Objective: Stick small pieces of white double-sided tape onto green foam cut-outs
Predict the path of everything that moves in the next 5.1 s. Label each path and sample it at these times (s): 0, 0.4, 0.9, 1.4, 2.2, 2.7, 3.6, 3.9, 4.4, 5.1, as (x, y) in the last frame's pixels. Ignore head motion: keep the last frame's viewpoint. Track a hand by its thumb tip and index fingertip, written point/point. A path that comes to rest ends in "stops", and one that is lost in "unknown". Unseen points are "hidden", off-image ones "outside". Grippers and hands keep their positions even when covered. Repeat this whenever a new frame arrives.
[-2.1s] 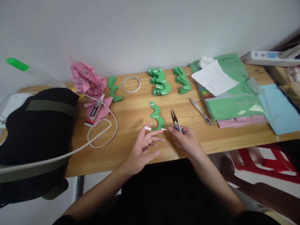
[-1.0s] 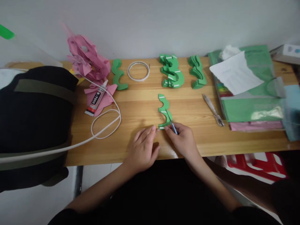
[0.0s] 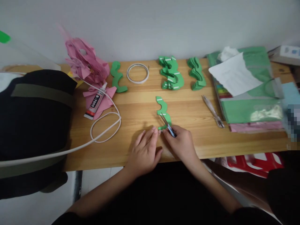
blue-handled thread snips: (168, 126) (171, 124) (187, 120) (185, 123) (196, 116) (204, 102) (197, 100) (197, 101) (196, 101) (192, 117)
wavy green foam cut-out: (164, 112) (164, 112) (164, 112) (164, 112) (167, 116) (182, 91) (172, 75) stops
wavy green foam cut-out: (117, 77) (117, 77) (117, 77) (117, 77) (117, 77) (117, 77) (117, 77) (116, 76) (120, 74) (173, 115)
small white tape piece: hidden hidden (146, 124) (163, 131) (146, 114) (172, 94) hidden hidden (110, 68) (155, 121)
thin white tape strip: (160, 131) (161, 131) (161, 133) (160, 131) (158, 129) (175, 105) hidden hidden hidden hidden
left hand: (160, 148)/(158, 129) (160, 146)/(160, 129) (154, 138)/(147, 117) (164, 142)/(169, 126) (160, 128)/(149, 111) (177, 106)/(178, 85) (124, 91)/(123, 74) (124, 91)/(123, 74) (129, 82)/(117, 66) (164, 129)/(161, 118)
right hand: (164, 130)/(165, 136) (165, 129)/(170, 134) (177, 126)/(183, 133) (179, 129)/(175, 134) (190, 119)/(182, 125) (204, 98)/(184, 107) (195, 99)/(180, 109) (196, 100)/(180, 109) (195, 101)/(180, 109) (180, 121)/(178, 128)

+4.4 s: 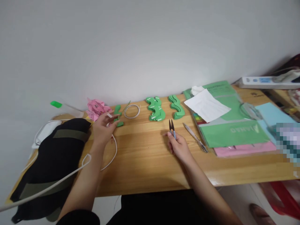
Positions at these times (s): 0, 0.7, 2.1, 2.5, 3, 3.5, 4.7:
blue-handled thread snips: (172, 130) (167, 144) (171, 149) (164, 148) (164, 141) (172, 140) (169, 139)
wavy green foam cut-out: (117, 116) (154, 142) (155, 146) (150, 142) (152, 139) (157, 141) (156, 153)
wavy green foam cut-out: hidden hidden (148, 146) (147, 142) (149, 139) (136, 142) (131, 142)
small white tape piece: (109, 115) (140, 148) (138, 151) (143, 150) hidden hidden (157, 144)
left hand: (121, 121)/(114, 112) (147, 156)/(144, 146) (150, 164)/(142, 146) (150, 159)/(146, 145) (148, 156)/(147, 144) (136, 157)/(134, 143) (152, 147)/(156, 142)
right hand: (167, 131)/(163, 137) (155, 148)/(160, 154) (158, 153)/(162, 156) (153, 154)/(155, 152) (154, 148)/(157, 152) (163, 144)/(168, 153) (157, 145)/(160, 149)

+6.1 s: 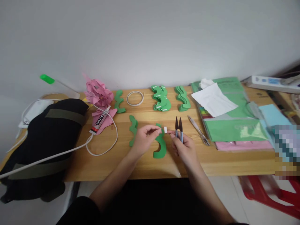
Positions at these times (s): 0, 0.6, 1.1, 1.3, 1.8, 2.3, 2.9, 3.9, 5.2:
blue-handled thread snips: (179, 129) (178, 131) (177, 129) (175, 132) (166, 139) (167, 139) (167, 138) (168, 136) (168, 139)
small white tape piece: (165, 130) (165, 133) (164, 133) (161, 129) (160, 127) (161, 128) (161, 128) (164, 132) (153, 119)
left hand: (161, 130)/(161, 130) (163, 135)/(163, 135) (165, 135)/(162, 135) (163, 131)/(160, 132) (161, 128)/(159, 129) (163, 130)/(161, 129) (163, 130)/(161, 130) (166, 133)/(162, 133) (155, 127)/(152, 122)
right hand: (170, 134)/(165, 134) (169, 135)/(164, 135) (168, 132)/(165, 132) (175, 131)/(166, 139) (169, 135)/(166, 149) (169, 135)/(167, 148) (169, 135)/(168, 149) (171, 134)/(169, 149) (165, 141)/(169, 149)

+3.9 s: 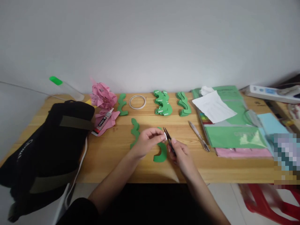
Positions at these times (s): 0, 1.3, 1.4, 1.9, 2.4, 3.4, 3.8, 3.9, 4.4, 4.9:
blue-handled thread snips: (169, 140) (169, 143) (169, 142) (172, 136) (172, 136) (170, 136) (170, 135) (171, 136) (169, 146) (170, 150)
black bag with olive straps: (49, 153) (49, 153) (49, 153) (56, 156) (57, 149) (51, 137) (52, 140) (51, 140) (49, 138) (49, 138)
small white tape piece: (165, 136) (154, 123) (144, 121) (62, 157) outside hidden hidden hidden (156, 123) (162, 128)
thin white tape strip: hidden (161, 136) (162, 135) (169, 130) (169, 130) (168, 130) (169, 130) (168, 130) (162, 140) (162, 144)
left hand: (167, 137)/(163, 137) (156, 131)/(153, 125) (145, 132)/(142, 124) (91, 167)/(60, 155) (42, 147)/outside (44, 133)/outside (66, 110)/(42, 96) (67, 110)/(39, 95) (155, 139)/(156, 124) (160, 143)/(164, 129)
right hand: (172, 138)/(170, 153) (166, 145)/(169, 153) (167, 144)/(169, 152) (172, 140)/(172, 146) (172, 140)/(172, 147) (171, 140)/(172, 147) (171, 140)/(173, 148) (171, 140)/(172, 148) (167, 150)/(167, 147) (167, 153)/(169, 152)

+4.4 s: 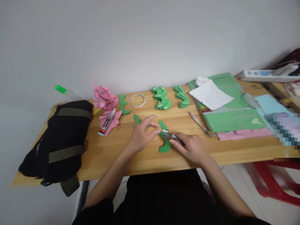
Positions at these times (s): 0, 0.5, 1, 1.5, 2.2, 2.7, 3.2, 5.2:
blue-handled thread snips: (172, 136) (174, 140) (172, 138) (176, 124) (172, 122) (174, 118) (172, 117) hidden
small white tape piece: (157, 115) (164, 119) (159, 116) (154, 113) (154, 114) hidden hidden (160, 118)
thin white tape strip: (165, 131) (166, 135) (164, 132) (163, 127) (164, 125) (165, 122) (164, 121) (162, 123)
left hand: (158, 130)/(157, 116) (163, 133)/(165, 121) (162, 131)/(160, 118) (160, 127)/(155, 115) (159, 128)/(155, 116) (159, 133)/(152, 113) (161, 134)/(153, 111) (160, 131)/(160, 120)
right hand: (171, 139)/(171, 138) (171, 143)/(173, 142) (167, 140)/(175, 141) (169, 127)/(168, 127) (165, 124)/(167, 130) (167, 121)/(170, 126) (165, 120)/(168, 126) unknown

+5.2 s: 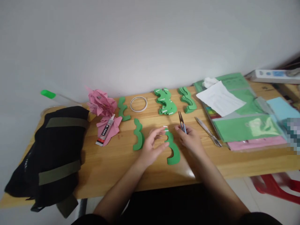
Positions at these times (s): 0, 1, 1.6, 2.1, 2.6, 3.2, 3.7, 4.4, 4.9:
blue-handled thread snips: hidden (187, 138) (177, 141) (176, 140) (174, 140) (183, 141) (182, 141) (191, 144) (208, 157)
roll of white double-sided tape: (139, 104) (139, 104) (139, 104) (139, 104) (139, 104) (139, 104) (139, 104) (153, 117) (182, 172)
small white tape piece: (165, 127) (178, 144) (171, 147) (170, 146) (171, 147) (171, 148) (171, 148) (171, 148) hidden
left hand: (166, 142)/(165, 129) (165, 156)/(167, 147) (173, 170)/(170, 150) (176, 168)/(169, 146) (179, 169)/(169, 146) (169, 151)/(165, 143) (142, 138)/(138, 134) (153, 125)/(150, 123) (184, 189)/(177, 160)

